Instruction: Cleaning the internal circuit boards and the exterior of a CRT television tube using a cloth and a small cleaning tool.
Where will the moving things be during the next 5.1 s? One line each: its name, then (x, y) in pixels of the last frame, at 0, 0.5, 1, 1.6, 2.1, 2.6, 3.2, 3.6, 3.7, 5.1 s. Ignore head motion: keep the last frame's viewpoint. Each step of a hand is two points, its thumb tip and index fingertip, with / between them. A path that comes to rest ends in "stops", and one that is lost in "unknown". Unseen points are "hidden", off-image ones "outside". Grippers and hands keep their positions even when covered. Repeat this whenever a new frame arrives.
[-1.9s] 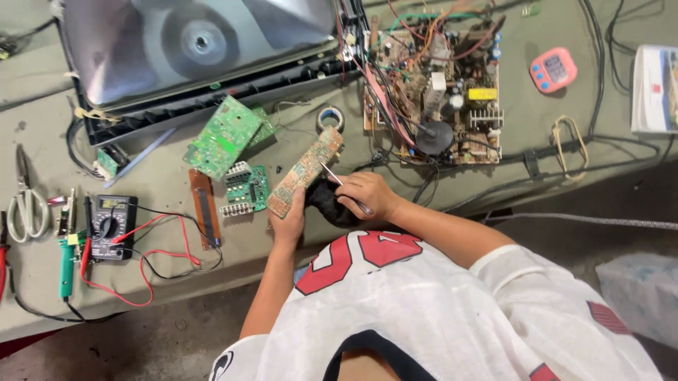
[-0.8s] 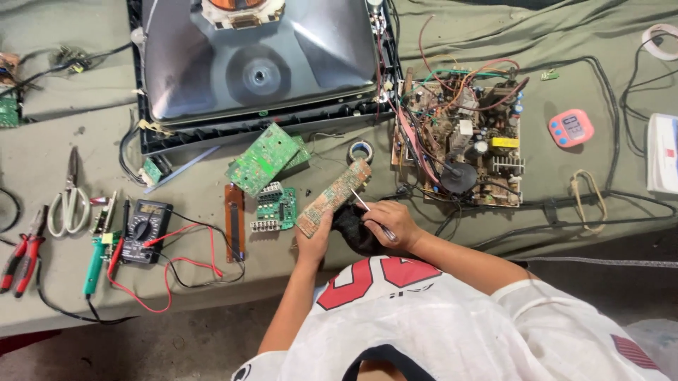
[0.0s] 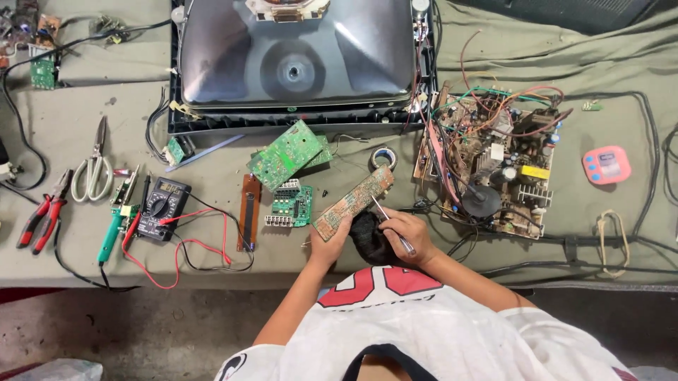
long copper-colored circuit board: (354, 202) (355, 201) (355, 202) (360, 142) (355, 137) stops
small screwdriver: (392, 224) (395, 220) (396, 215) (380, 159) (375, 158) (368, 165) (371, 164) (362, 170) (359, 177) (376, 166)
left hand: (356, 218)/(348, 212) (354, 215)/(348, 207) (351, 216)/(343, 209) (356, 157)/(347, 151) (340, 149)/(338, 147) (340, 148)/(340, 145) (317, 149)/(322, 144) (295, 161)/(307, 149) (297, 157)/(338, 144) (315, 143)/(322, 144)
right hand: (385, 230)/(381, 229) (388, 225)/(382, 224) (391, 233)/(382, 217) (384, 162)/(373, 157) (370, 164)/(363, 159) (364, 169)/(359, 164) (365, 170)/(358, 169) (358, 178)/(350, 174) (356, 181)/(347, 179) (370, 168)/(361, 174)

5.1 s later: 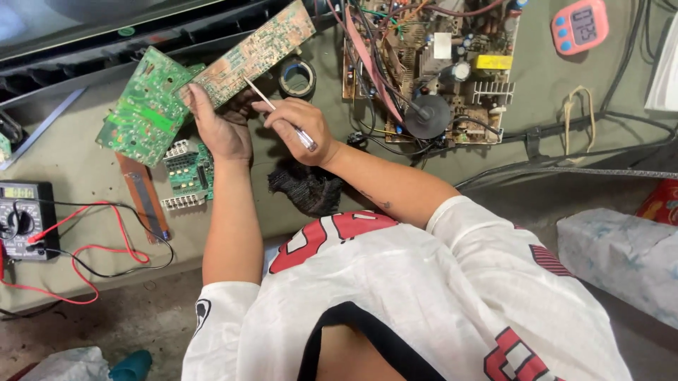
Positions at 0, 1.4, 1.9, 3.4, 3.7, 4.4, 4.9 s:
long copper-colored circuit board: (247, 56) (251, 58) (257, 60) (262, 52) (258, 53) (264, 56) (264, 53)
left hand: (192, 87)/(205, 85) (194, 81)/(207, 83) (211, 85)/(215, 84) (229, 93)/(223, 88) (223, 87)/(220, 85) (234, 93)/(230, 90) (238, 99)/(231, 98)
right hand: (273, 120)/(264, 130) (271, 125)/(263, 133) (273, 123)/(264, 132) (276, 115)/(269, 119) (280, 111)/(269, 115) (277, 117)/(268, 124) (278, 120)/(270, 127)

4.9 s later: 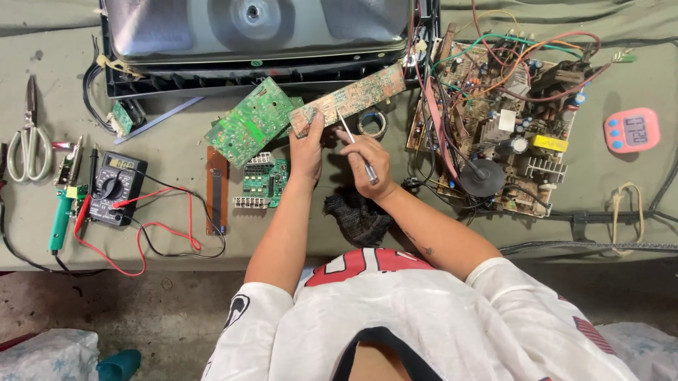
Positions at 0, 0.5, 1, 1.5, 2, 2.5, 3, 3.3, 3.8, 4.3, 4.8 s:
left hand: (317, 130)/(310, 128) (321, 124)/(310, 129) (320, 124)/(307, 130) (322, 119)/(313, 124) (320, 126)/(313, 125) (319, 124)/(309, 130) (318, 126)/(312, 127) (322, 117)/(310, 123) (319, 121)/(314, 124) (322, 126)/(313, 126) (323, 120)/(312, 125)

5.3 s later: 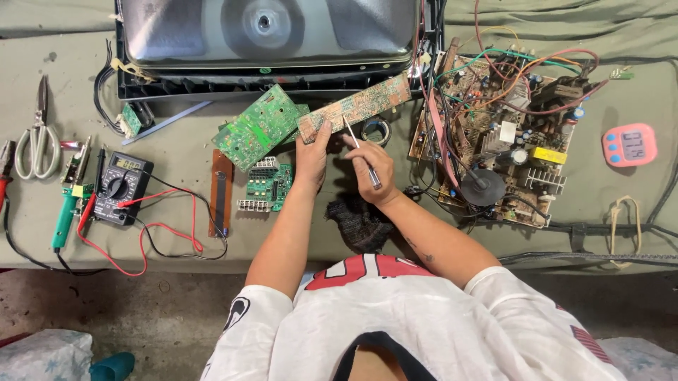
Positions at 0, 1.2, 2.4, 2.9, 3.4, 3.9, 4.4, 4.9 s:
small screwdriver: (361, 151) (370, 157) (364, 166) (360, 165) (355, 168) (356, 169) (352, 168) (354, 162)
left hand: (324, 130)/(313, 136) (326, 124)/(318, 130) (322, 125)/(309, 132) (319, 131)/(310, 137) (324, 130)/(320, 136) (335, 130)/(317, 142) (334, 135)/(328, 139) (328, 129)/(315, 136)
right hand: (352, 158)/(344, 161) (357, 161)/(352, 162) (355, 171)/(350, 168) (350, 171)/(345, 167) (347, 175)/(343, 170) stops

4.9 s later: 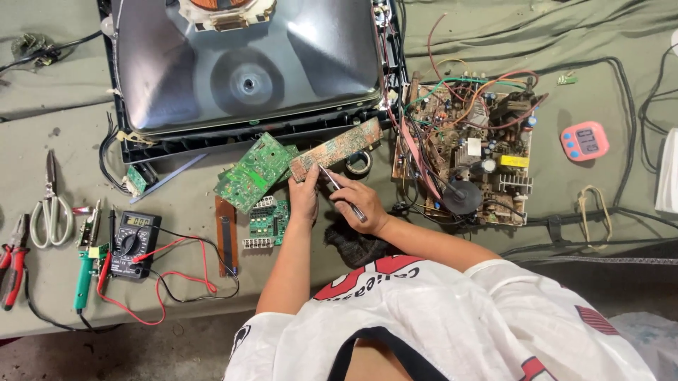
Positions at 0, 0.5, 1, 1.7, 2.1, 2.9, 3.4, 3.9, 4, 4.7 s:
left hand: (315, 166)/(304, 171) (323, 166)/(317, 166) (314, 162)/(313, 163) (308, 169)/(303, 167) (312, 164)/(307, 164) (312, 176)/(316, 176) (360, 237)/(346, 208) (348, 229)/(354, 222) (344, 227)/(354, 220) (371, 232)/(380, 223)
right hand: (335, 205)/(330, 200) (330, 204)/(326, 199) (328, 206)/(326, 200) (333, 204)/(330, 200) (332, 204)/(330, 200) (347, 202)/(342, 198) (349, 208)/(351, 198) (354, 224)/(354, 209) (353, 237)/(350, 217) (359, 262)/(338, 216)

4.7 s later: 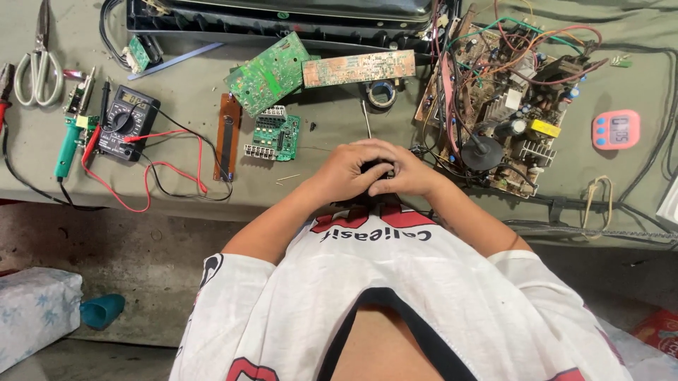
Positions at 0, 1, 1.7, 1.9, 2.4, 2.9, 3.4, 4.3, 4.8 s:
black cloth: (375, 176) hidden outside outside outside outside outside outside outside

